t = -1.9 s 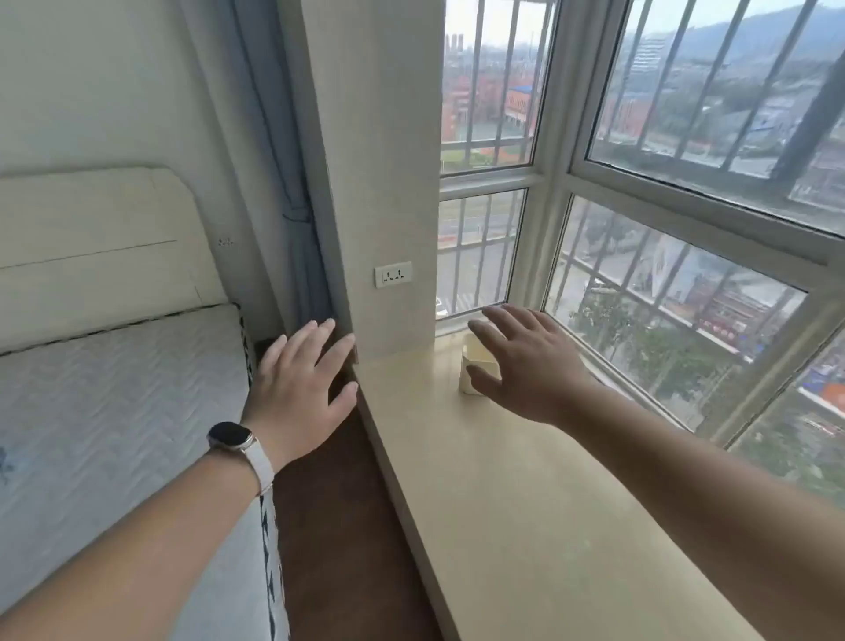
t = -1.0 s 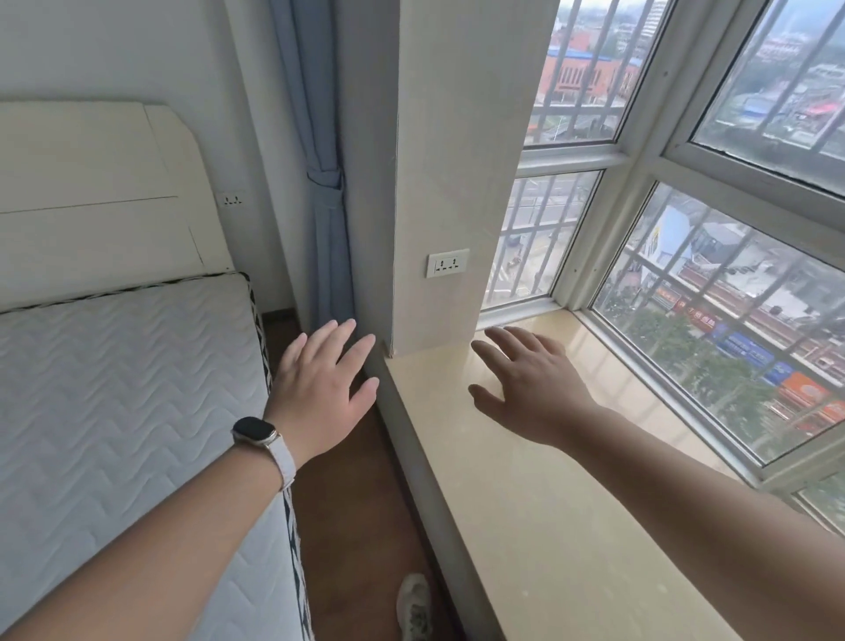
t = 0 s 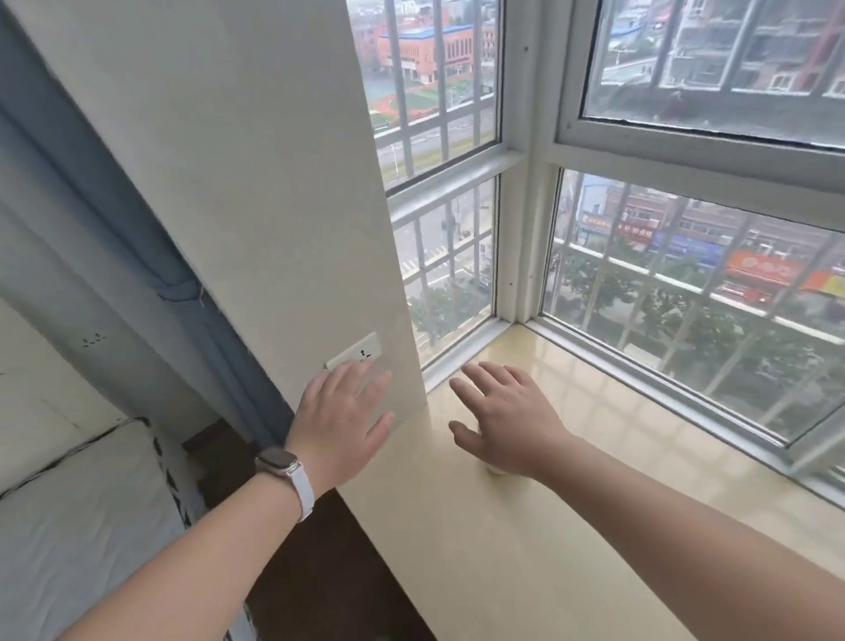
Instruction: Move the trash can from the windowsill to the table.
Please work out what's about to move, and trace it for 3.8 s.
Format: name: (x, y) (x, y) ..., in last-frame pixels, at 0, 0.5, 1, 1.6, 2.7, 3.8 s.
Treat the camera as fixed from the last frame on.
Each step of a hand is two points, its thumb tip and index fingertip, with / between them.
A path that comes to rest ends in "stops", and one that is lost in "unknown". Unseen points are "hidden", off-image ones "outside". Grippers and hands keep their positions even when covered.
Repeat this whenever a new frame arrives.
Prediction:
cream plastic trash can: (496, 467) (496, 467) (496, 467) (510, 435) (523, 403) (518, 458)
left hand: (385, 414)/(380, 382) (465, 384)/(469, 368) (467, 405)/(470, 400) (485, 424)/(485, 397) (487, 398)/(497, 360) (463, 459)/(492, 394)
right hand: (456, 427)/(464, 394) (509, 422)/(528, 405) (518, 420)/(540, 413) (531, 424)/(542, 422) (541, 405)/(550, 389) (535, 484)/(549, 460)

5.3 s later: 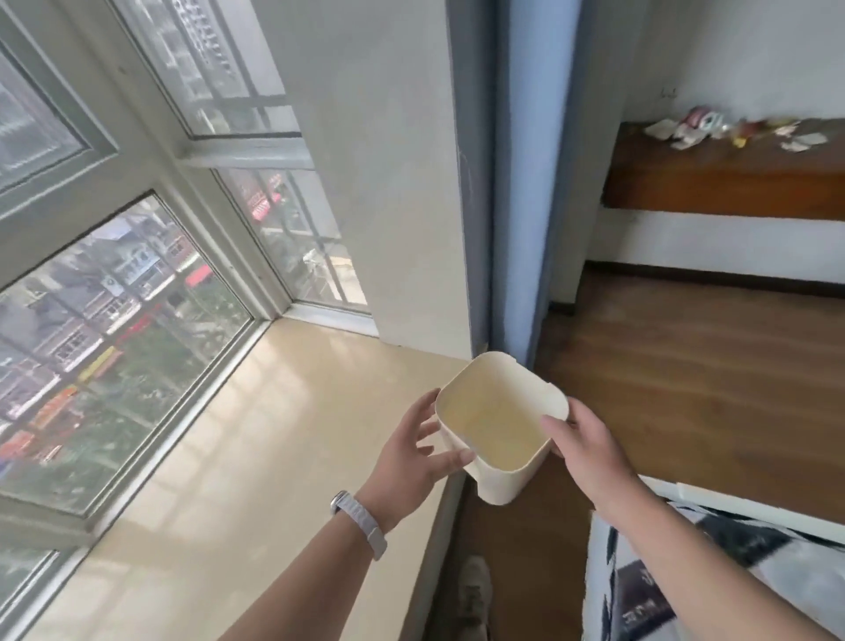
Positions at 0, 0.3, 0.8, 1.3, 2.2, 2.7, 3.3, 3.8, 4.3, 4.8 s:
cream plastic trash can: (500, 423) (516, 343) (572, 283) (646, 242) (784, 161) (795, 110) outside outside outside outside
left hand: (474, 452)/(439, 391) (486, 356)/(462, 311) (541, 285)/(531, 245) (630, 232)/(621, 205) (762, 140)/(769, 121) (766, 90)/(782, 69) outside outside outside outside
right hand: (539, 417)/(536, 400) (541, 335)/(541, 322) (600, 274)/(597, 267) (679, 245)/(677, 232) (822, 157)/(825, 153) (827, 111)/(827, 100) outside outside outside outside

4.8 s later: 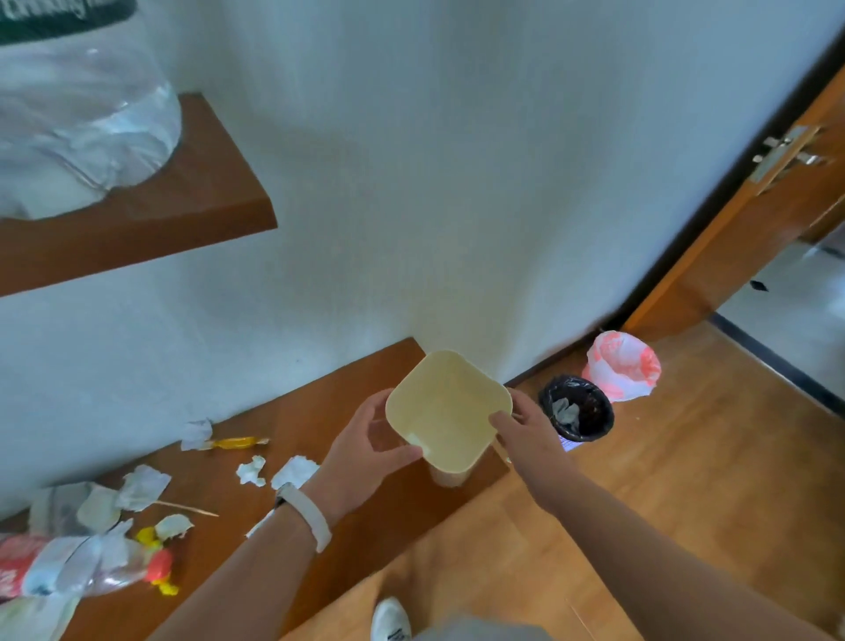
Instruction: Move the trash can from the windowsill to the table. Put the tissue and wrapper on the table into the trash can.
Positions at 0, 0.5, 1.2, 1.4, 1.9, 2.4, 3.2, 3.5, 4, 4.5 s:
cream plastic trash can: (449, 415) (388, 396) (376, 361) (374, 353) stops
flat white tissue piece: (259, 526) (259, 526) (259, 526) (259, 526) (259, 526) (259, 526) (259, 526) (283, 531) (287, 541) (304, 428)
square white tissue piece: (294, 473) (294, 473) (294, 473) (294, 473) (294, 473) (294, 473) (294, 473) (290, 483) (318, 509) (323, 404)
left hand: (427, 444)/(402, 392) (363, 413)/(334, 384) (354, 369)/(341, 353) (382, 362)/(343, 347) (386, 359)/(336, 341) (357, 369)/(319, 359) (284, 529)/(266, 497) (271, 552)/(274, 521) (269, 549)/(279, 540) (290, 426)/(294, 420)
right hand: (493, 420)/(480, 394) (424, 392)/(422, 376) (407, 366)/(410, 348) (405, 359)/(409, 340) (405, 354)/(400, 324) (406, 329)/(394, 308) (309, 481)/(284, 466) (300, 492)/(276, 479) (315, 503)/(301, 500) (332, 404)/(318, 401)

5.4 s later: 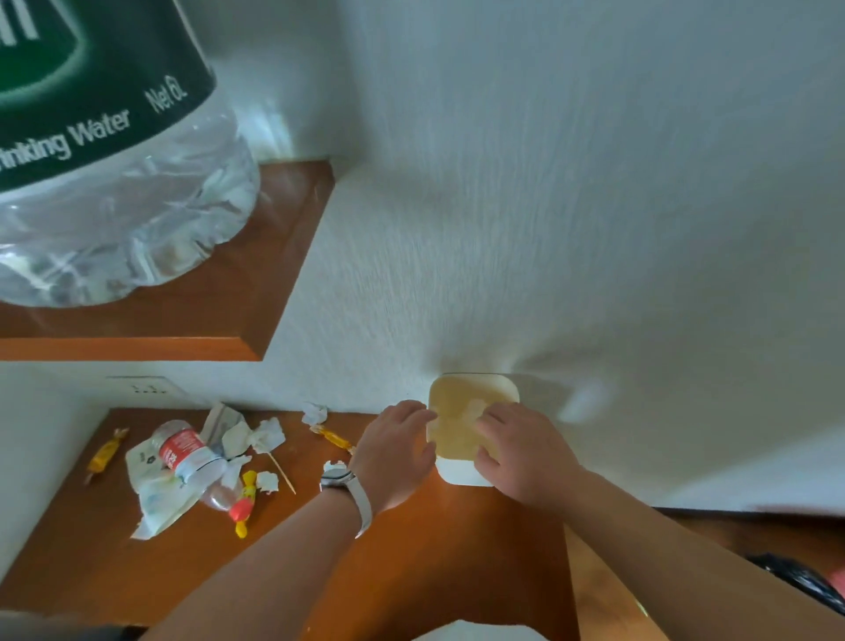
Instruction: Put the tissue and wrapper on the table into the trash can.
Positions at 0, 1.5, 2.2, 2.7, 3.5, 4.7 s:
crumpled white tissue: (333, 468) (332, 514) (375, 463) (491, 428) hidden hidden
bright yellow candy wrapper: (246, 502) (246, 502) (310, 495) (436, 427) hidden hidden
wooden toothpick: (281, 472) (281, 472) (281, 472) (281, 472) (281, 472) (304, 478)
red-label plastic bottle: (199, 465) (199, 465) (212, 481) (206, 487) stops
left hand: (435, 437)/(437, 407) (240, 509)/(237, 505) (310, 500)/(304, 511) (434, 430)/(427, 435) (331, 456)/(326, 434) (287, 464)/(296, 461)
right hand: (482, 450)/(489, 446) (326, 519)/(316, 505) (372, 473)/(364, 459) (495, 439)/(488, 423) (406, 430)/(403, 414) (327, 459)/(335, 449)

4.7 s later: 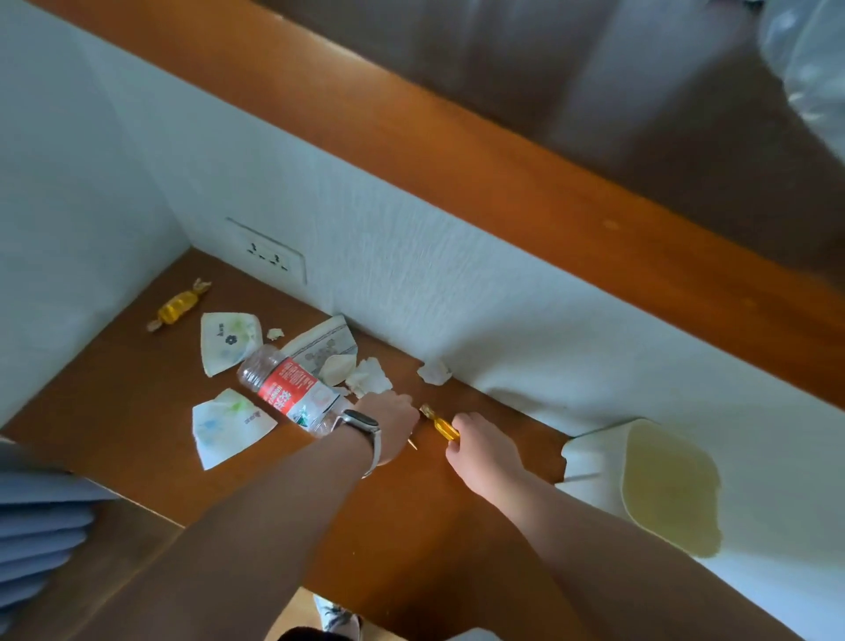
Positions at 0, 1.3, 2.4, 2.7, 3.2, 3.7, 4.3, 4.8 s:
orange-gold candy wrapper: (444, 427) (689, 455) (656, 481) (609, 488) stops
wooden toothpick: (411, 441) (691, 417) hidden hidden hidden hidden hidden hidden
left hand: (400, 419)/(406, 418) (714, 423)/(704, 434) (739, 513)/(710, 473) (686, 531)/(670, 481) (564, 556)/(555, 489) (321, 617)/(320, 533) (195, 600)/(199, 525) (213, 508)/(210, 469)
right hand: (446, 434)/(453, 424) (727, 493)/(730, 495) (742, 512)/(730, 488) (722, 529)/(715, 520) (657, 555)/(637, 498) (426, 595)/(421, 515) (339, 572)/(347, 502) (394, 473)/(399, 435)

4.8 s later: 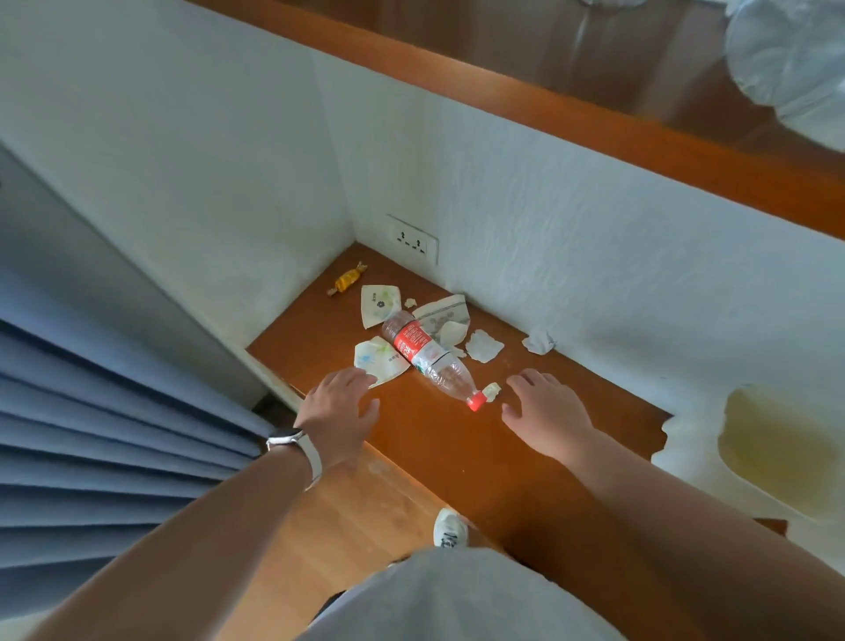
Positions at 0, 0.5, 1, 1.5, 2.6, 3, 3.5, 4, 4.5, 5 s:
small white tissue wad: (491, 391) (492, 392) (499, 416) (503, 417) (610, 428) (785, 484) (816, 498) hidden hidden hidden
flattened printed paper cup: (379, 359) (379, 359) (392, 377) (398, 383) (548, 376) (720, 409) (818, 450) (809, 460) (802, 490) hidden
left hand: (378, 394)/(374, 374) (388, 364)/(371, 337) (384, 358)/(379, 349) (386, 360)/(383, 359) (539, 341)/(534, 347) (707, 366)/(700, 372) (809, 411)/(796, 406) (786, 440)/(765, 430) (800, 486)/(778, 489) (677, 437)/(683, 399)
right hand: (502, 400)/(507, 376) (498, 395)/(493, 372) (499, 418)/(495, 407) (509, 426)/(507, 408) (600, 424)/(611, 408) (779, 477)/(794, 460) (838, 501)/(842, 482) (833, 518)/(837, 498) (843, 519)/(839, 501) (731, 453)/(727, 427)

